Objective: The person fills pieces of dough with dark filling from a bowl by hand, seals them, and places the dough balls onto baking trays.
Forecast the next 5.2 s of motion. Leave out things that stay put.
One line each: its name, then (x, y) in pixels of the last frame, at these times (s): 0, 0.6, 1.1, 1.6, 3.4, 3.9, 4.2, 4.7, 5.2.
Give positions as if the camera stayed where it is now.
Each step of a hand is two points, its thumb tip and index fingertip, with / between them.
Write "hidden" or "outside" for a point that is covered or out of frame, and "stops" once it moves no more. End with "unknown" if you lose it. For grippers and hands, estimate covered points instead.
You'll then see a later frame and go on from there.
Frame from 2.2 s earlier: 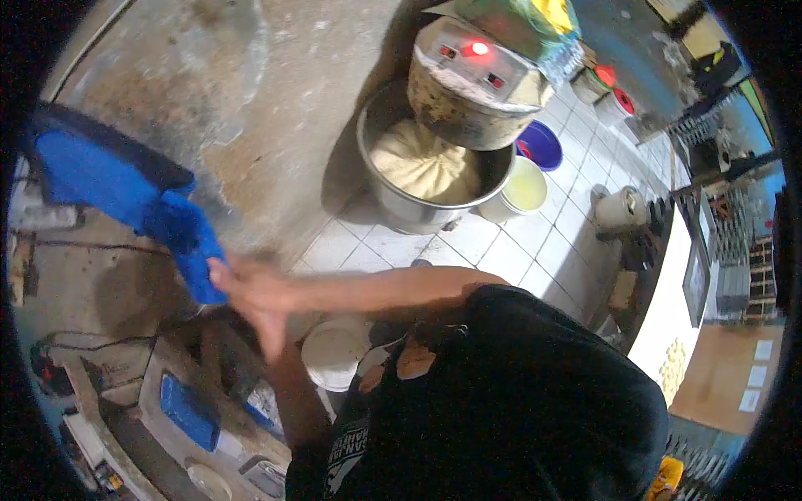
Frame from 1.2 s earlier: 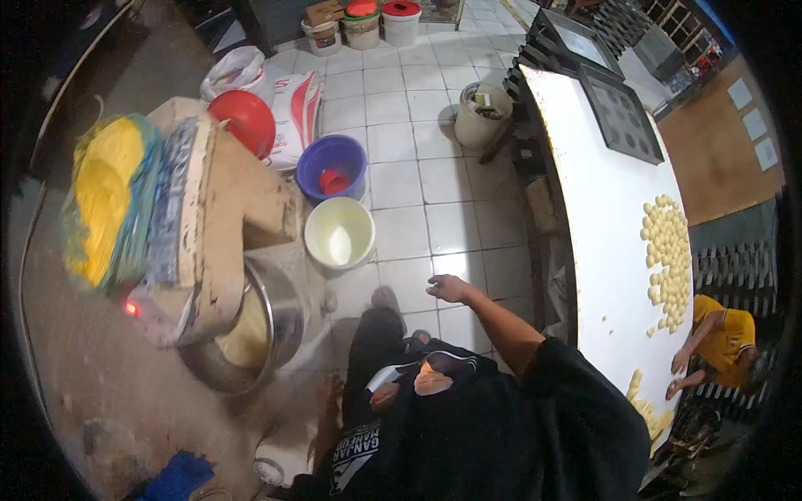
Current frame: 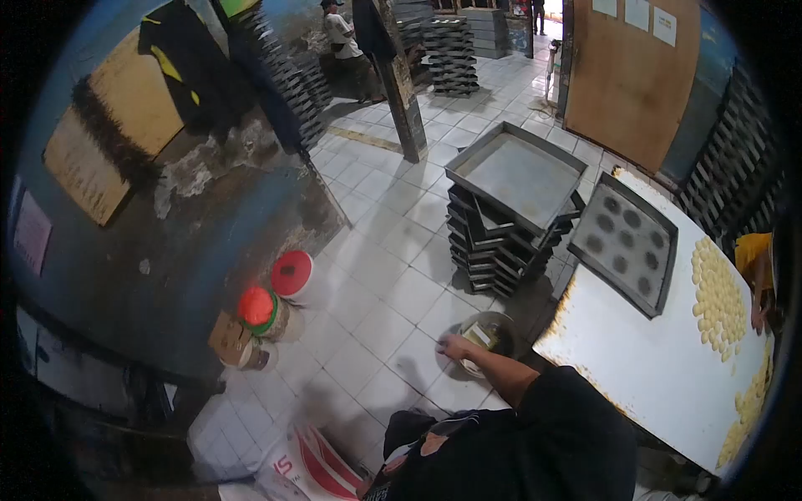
left hand: (375, 469)/(377, 468) (294, 274)/(299, 278) (346, 179)/(348, 184) (399, 123)/(399, 125) (488, 49)/(486, 52) (485, 32)/(484, 35) (473, 40)/(472, 42) (464, 40)/(465, 42) (428, 26)/(427, 29)
right hand: (437, 350)/(439, 344) (403, 262)/(409, 270) (404, 161)/(412, 164) (459, 148)/(458, 151) (521, 54)/(523, 56) (516, 47)/(517, 49) (507, 43)/(508, 44) (473, 29)/(473, 29) (446, 34)/(447, 34)

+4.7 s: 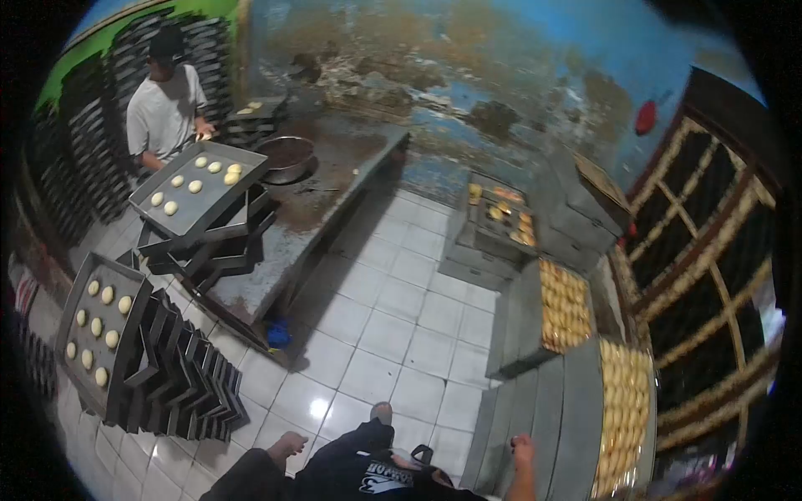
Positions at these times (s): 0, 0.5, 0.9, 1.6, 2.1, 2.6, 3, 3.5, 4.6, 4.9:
pale dough ball: (234, 169) (234, 169) (234, 169) (231, 170) (286, 129) (337, 154) (329, 180) (299, 182) (329, 189) (325, 191)
left hand: (310, 437)/(308, 440) (358, 272)/(352, 274) (345, 201)/(336, 201) (249, 166)/(238, 172) (278, 127)/(282, 129) (331, 161)/(326, 170) (338, 173)/(327, 176) (307, 174)/(288, 179) (333, 183)/(322, 185) (329, 184)/(319, 188)
right hand: (512, 440)/(512, 437) (453, 343)/(455, 348) (414, 213)/(416, 218) (232, 165)/(233, 165) (291, 124)/(286, 119) (337, 149)/(333, 150) (323, 185)/(322, 186) (316, 191)/(317, 195) (322, 170)/(322, 174) (325, 184)/(327, 188)

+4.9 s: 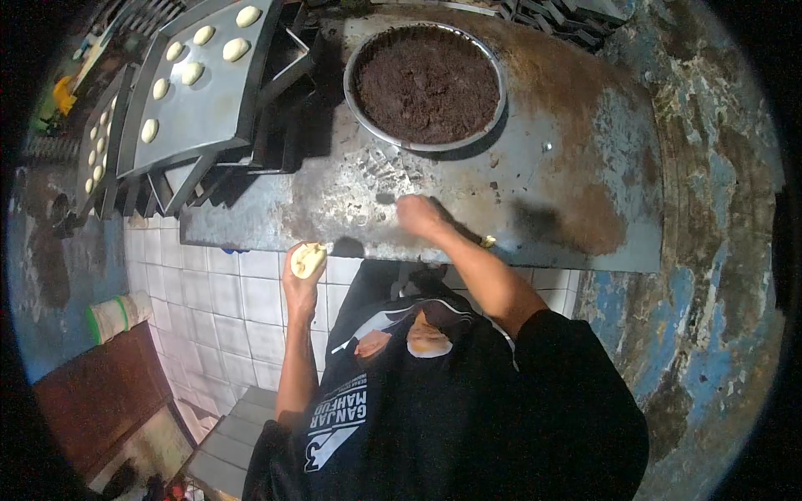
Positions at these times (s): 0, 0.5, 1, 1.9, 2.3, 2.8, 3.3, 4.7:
pale dough ball: (308, 259) (331, 165) (336, 140) (376, 171) (392, 184) (416, 224) (366, 260) (211, 109)
metal spoon: (388, 199) (428, 129) (419, 148) (407, 157) (416, 178) (427, 202) stops
left hand: (325, 261)/(309, 244) (341, 168)/(334, 147) (345, 141)/(339, 121) (385, 183)/(373, 153) (418, 200)/(407, 178) (445, 247)/(446, 225) (397, 288)/(387, 235) (136, 227)/(129, 209)
right hand: (407, 207)/(409, 212) (427, 126)/(431, 128) (408, 130)/(409, 132) (407, 175)/(414, 158) (425, 198)/(435, 157) (447, 237)/(451, 197) (388, 278)/(371, 246) (185, 101)/(198, 85)

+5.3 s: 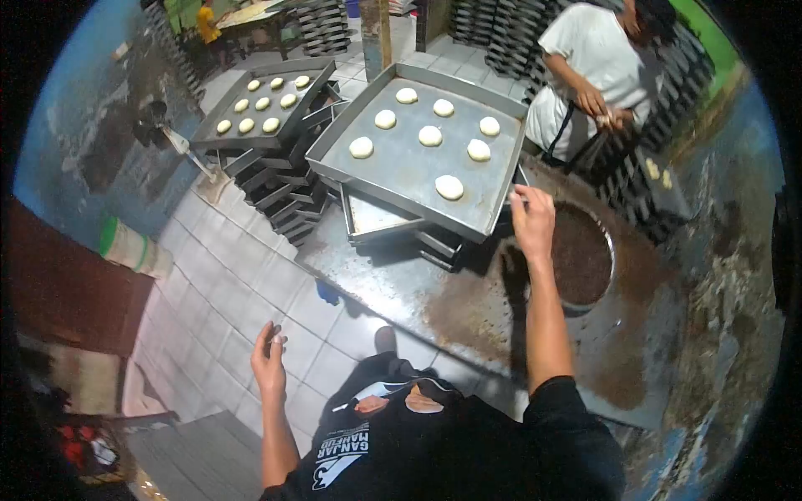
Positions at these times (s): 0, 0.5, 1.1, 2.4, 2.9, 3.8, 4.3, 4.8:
metal baking tray with dough balls: (422, 147) (422, 147) (429, 148) (312, 94) (256, 101) stops
pale dough ball: (449, 187) (449, 187) (449, 187) (318, 113) (269, 88) (280, 82) stops
pale dough ball: hidden hidden hidden hidden hidden (423, 157) (382, 326) (478, 394)
left hand: (279, 334)/(272, 320) (300, 283)/(301, 268) (308, 138)/(304, 129) (221, 131)/(229, 113) (203, 145)/(200, 138) (231, 172)/(240, 162) (384, 301)/(392, 315) (480, 367)/(482, 366)
right hand: (511, 192)/(515, 184) (493, 282)/(491, 289) (504, 223)/(507, 227) (360, 129)/(380, 123) (320, 71)/(325, 76) (419, 151)/(427, 168) (372, 333)/(388, 329) (486, 399)/(501, 393)

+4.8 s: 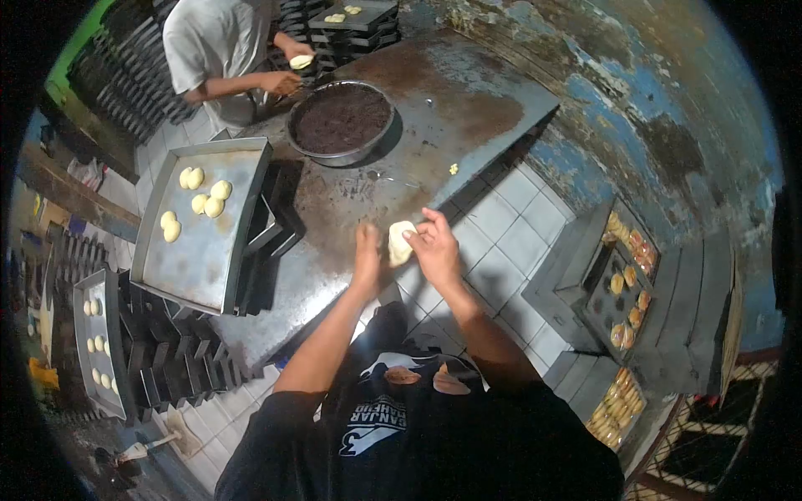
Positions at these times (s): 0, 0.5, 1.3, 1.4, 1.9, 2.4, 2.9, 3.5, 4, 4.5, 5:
metal spoon: (386, 178) (385, 179) (339, 141) (331, 148) (363, 165) hidden hidden (393, 185) stops
pale dough ball: (400, 243) (350, 197) (314, 165) (318, 157) (336, 175) (379, 163) (380, 185) (227, 260) (203, 287) (207, 277) (207, 277)
pale dough ball: (221, 190) (221, 190) (221, 190) (221, 190) (221, 190) (221, 190) (221, 190) (221, 190) (221, 190) (231, 190) (366, 197)
left hand: (374, 234)/(380, 233) (362, 200)/(352, 180) (325, 156)/(310, 153) (325, 149)/(310, 148) (352, 176)/(332, 163) (388, 142)/(385, 145) (389, 164)/(383, 165) (229, 273)/(217, 274) (225, 380)/(216, 378) (200, 300)/(193, 293) (341, 184)/(356, 190)
right hand: (406, 236)/(409, 221) (391, 180)/(392, 178) (342, 131)/(343, 134) (341, 142)/(338, 140) (369, 158)/(366, 151) (395, 148)/(388, 140) (400, 147)/(388, 138) (220, 258)/(220, 257) (206, 292)/(193, 295) (228, 184)/(223, 175) (365, 194)/(359, 184)

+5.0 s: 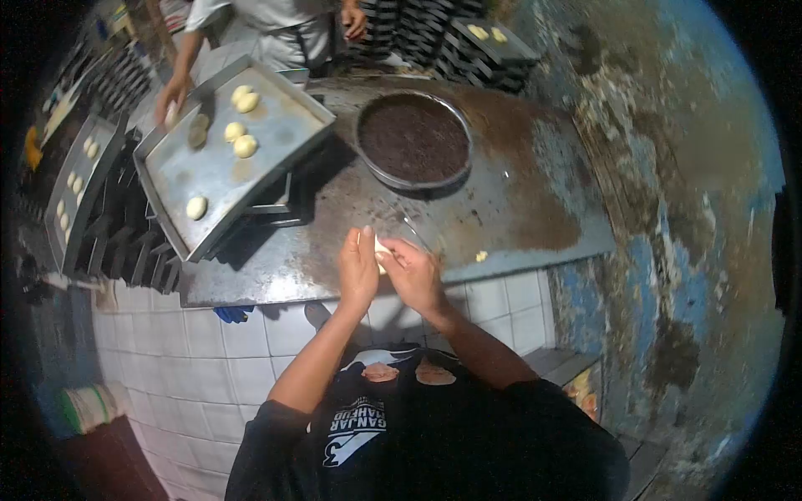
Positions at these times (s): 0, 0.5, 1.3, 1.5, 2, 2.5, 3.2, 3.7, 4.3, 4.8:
metal spoon: (415, 230) (415, 230) (405, 165) (397, 167) (386, 196) hidden hidden (401, 234) (401, 234) hidden
pale dough ball: (380, 253) (399, 298) (353, 185) (352, 182) (365, 192) (400, 225) (405, 276) (294, 236) (227, 175) (227, 175)
left hand: (364, 227)/(375, 240) (403, 298)/(400, 284) (373, 185)/(362, 169) (370, 179)/(359, 165) (363, 190)/(357, 175) (425, 232)/(406, 212) (430, 269)/(426, 252) (264, 214)/(278, 200) (155, 264)/(149, 249) (156, 250)/(153, 237)
right hand: (380, 254)/(381, 238) (420, 290)/(416, 283) (411, 167)/(413, 168) (403, 165)/(405, 172) (407, 209)/(401, 197) (429, 218)/(418, 198) (434, 263)/(424, 252) (278, 215)/(267, 225) (206, 176)/(200, 162) (216, 134)/(222, 134)

